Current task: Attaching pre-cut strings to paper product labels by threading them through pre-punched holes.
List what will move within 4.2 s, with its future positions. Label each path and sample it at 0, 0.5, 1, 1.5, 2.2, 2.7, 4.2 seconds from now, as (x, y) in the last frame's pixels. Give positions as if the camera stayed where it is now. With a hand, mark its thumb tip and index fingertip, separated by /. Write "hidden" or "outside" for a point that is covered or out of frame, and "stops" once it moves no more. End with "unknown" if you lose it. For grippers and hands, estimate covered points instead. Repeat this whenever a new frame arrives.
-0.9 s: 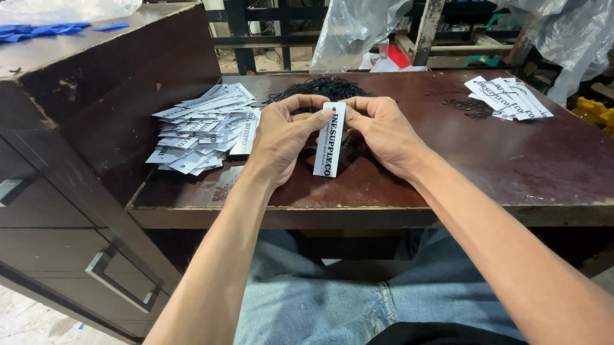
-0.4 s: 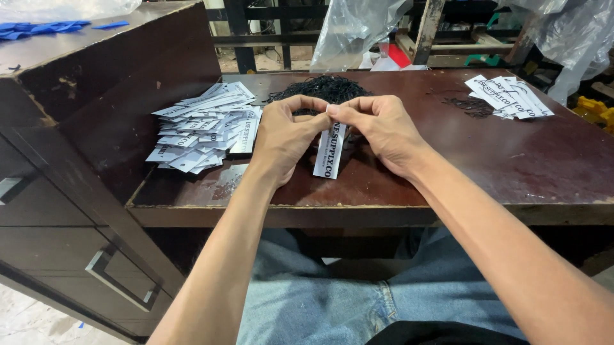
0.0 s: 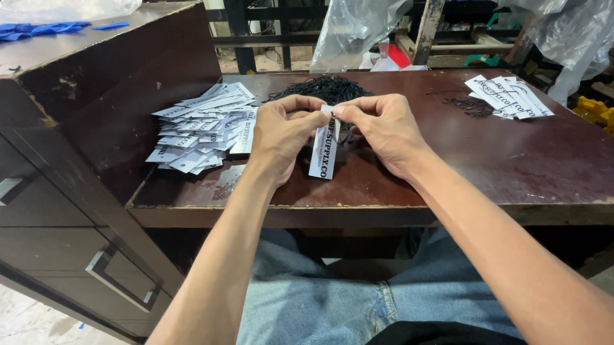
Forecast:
white printed paper label: (324, 143) (320, 129) (309, 112) (299, 105) (300, 107) (301, 99) (315, 128)
thin black string: hidden (329, 104) (325, 105) (326, 107) (339, 104) (346, 103) (361, 124)
left hand: (329, 116)/(328, 106) (312, 105)/(308, 97) (294, 91)/(285, 87) (280, 85)/(273, 82) (280, 85)/(273, 84) (275, 86)/(267, 88) (283, 124)/(274, 131)
right hand: (331, 112)/(326, 107) (337, 101)/(335, 95) (348, 119)/(346, 109) (359, 121)/(354, 117) (391, 113)/(389, 110) (406, 115)/(402, 112) (421, 117)/(416, 113)

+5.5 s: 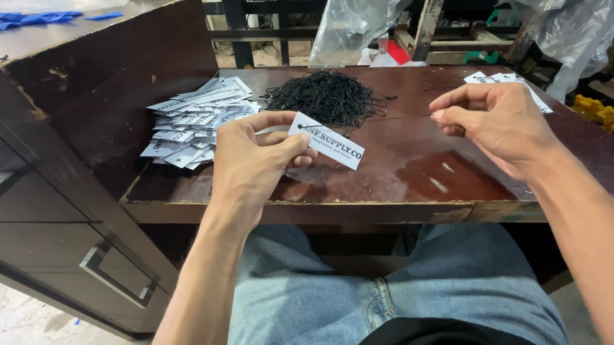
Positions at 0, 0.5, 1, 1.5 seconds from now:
white printed paper label: (327, 141) (340, 123) (343, 113) (497, 70)
thin black string: (374, 120) (347, 163) (350, 162) hidden
left hand: (311, 135)/(308, 123) (324, 119)/(321, 111) (325, 103)/(313, 94) (299, 117)/(303, 120)
right hand: (434, 116)/(430, 112) (378, 131)/(365, 134) (379, 137)/(373, 138) (513, 87)/(519, 94)

